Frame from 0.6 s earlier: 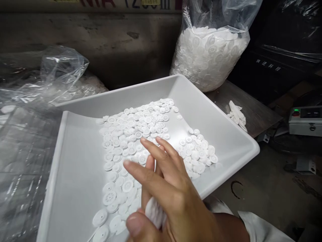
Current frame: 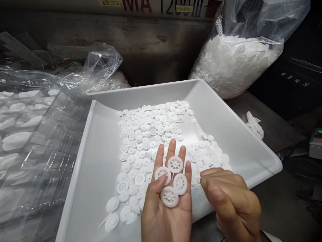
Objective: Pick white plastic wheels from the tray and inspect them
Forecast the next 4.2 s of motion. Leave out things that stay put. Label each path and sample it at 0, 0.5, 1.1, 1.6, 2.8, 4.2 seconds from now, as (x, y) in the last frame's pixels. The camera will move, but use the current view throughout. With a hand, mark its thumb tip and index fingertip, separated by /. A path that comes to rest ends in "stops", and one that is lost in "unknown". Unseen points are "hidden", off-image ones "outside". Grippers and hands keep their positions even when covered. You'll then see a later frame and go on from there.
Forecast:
first bunch of white plastic wheels: (172, 181) (171, 181) (171, 181) (171, 182) (171, 180) (165, 178)
left hand: (164, 171)/(162, 147) (155, 166)/(160, 147) (158, 169)/(160, 148) (142, 172)/(158, 149) (154, 177)/(158, 152) (163, 171)/(153, 148)
right hand: (207, 192)/(227, 221) (179, 200)/(174, 179) (185, 196)/(174, 179) (185, 201)/(184, 171) (188, 196)/(204, 146) (181, 189)/(180, 178)

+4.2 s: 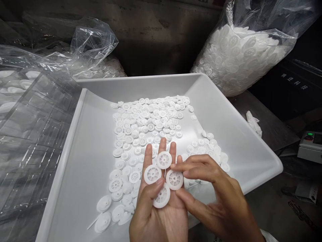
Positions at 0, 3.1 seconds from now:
first bunch of white plastic wheels: (163, 178) (173, 182)
left hand: (162, 171)/(150, 145) (161, 170)/(164, 150)
right hand: (181, 191)/(182, 181) (179, 215)/(161, 212)

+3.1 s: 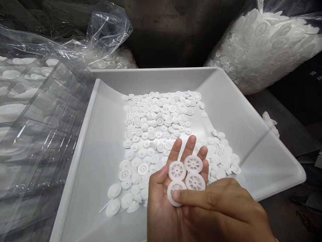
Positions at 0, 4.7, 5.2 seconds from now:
right hand: (191, 212)/(174, 208) (163, 164)/(154, 136) (188, 198)/(183, 188)

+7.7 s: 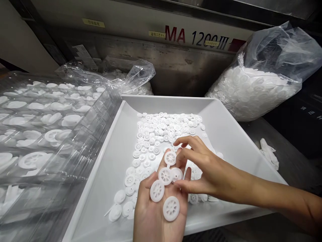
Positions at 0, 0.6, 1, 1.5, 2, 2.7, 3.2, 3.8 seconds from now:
second bunch of white plastic wheels: (167, 184) (166, 182) (165, 181) (165, 181) (165, 180) (165, 180) (168, 185) (159, 180)
single white plastic wheel: (165, 176) (164, 177) (163, 177) (162, 176) (162, 176) (162, 176) (170, 178) (173, 179)
left hand: (161, 170)/(165, 151) (158, 168)/(162, 152) (157, 167)/(163, 151) (156, 166)/(161, 150) (157, 168)/(163, 153) (157, 165)/(164, 151) (161, 172)/(172, 151) (147, 173)/(151, 152)
right hand: (177, 187)/(182, 172) (193, 166)/(184, 174) (188, 169)/(183, 168) (184, 170)/(190, 166) (184, 169)/(193, 158) (185, 169)/(181, 152) (183, 183)/(177, 183) (184, 184)/(186, 188)

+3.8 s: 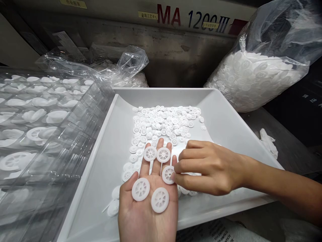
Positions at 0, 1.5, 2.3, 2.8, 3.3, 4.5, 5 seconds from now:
second bunch of white plastic wheels: (154, 175) (160, 175) (164, 171) (162, 170) (168, 172) (170, 167) (167, 165)
single white plastic wheel: (169, 175) (176, 178) hidden hidden (183, 189) (198, 138) (200, 142)
left hand: (141, 169)/(146, 147) (147, 169)/(157, 149) (153, 174)/(165, 150) (152, 171)/(166, 151) (152, 169)/(167, 143) (151, 167)/(162, 147) (153, 168)/(157, 145)
right hand: (180, 179)/(183, 183) (177, 226)/(172, 214) (179, 199)/(175, 195) (182, 199)/(167, 194) (175, 219)/(168, 213) (197, 131)/(197, 131) (175, 171)/(171, 157)

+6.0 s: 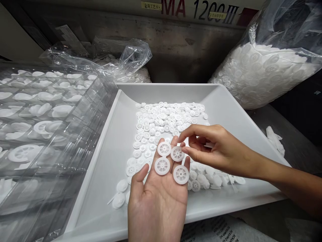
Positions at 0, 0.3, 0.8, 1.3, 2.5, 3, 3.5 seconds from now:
second bunch of white plastic wheels: (171, 161) (171, 161) (172, 161) (172, 160) (165, 156) (185, 166) (215, 181)
right hand: (183, 152)/(178, 148) (186, 158)/(191, 164) (181, 166)/(175, 150) (180, 161)/(176, 146) (290, 41)/(279, 37) outside (218, 148)/(190, 127)

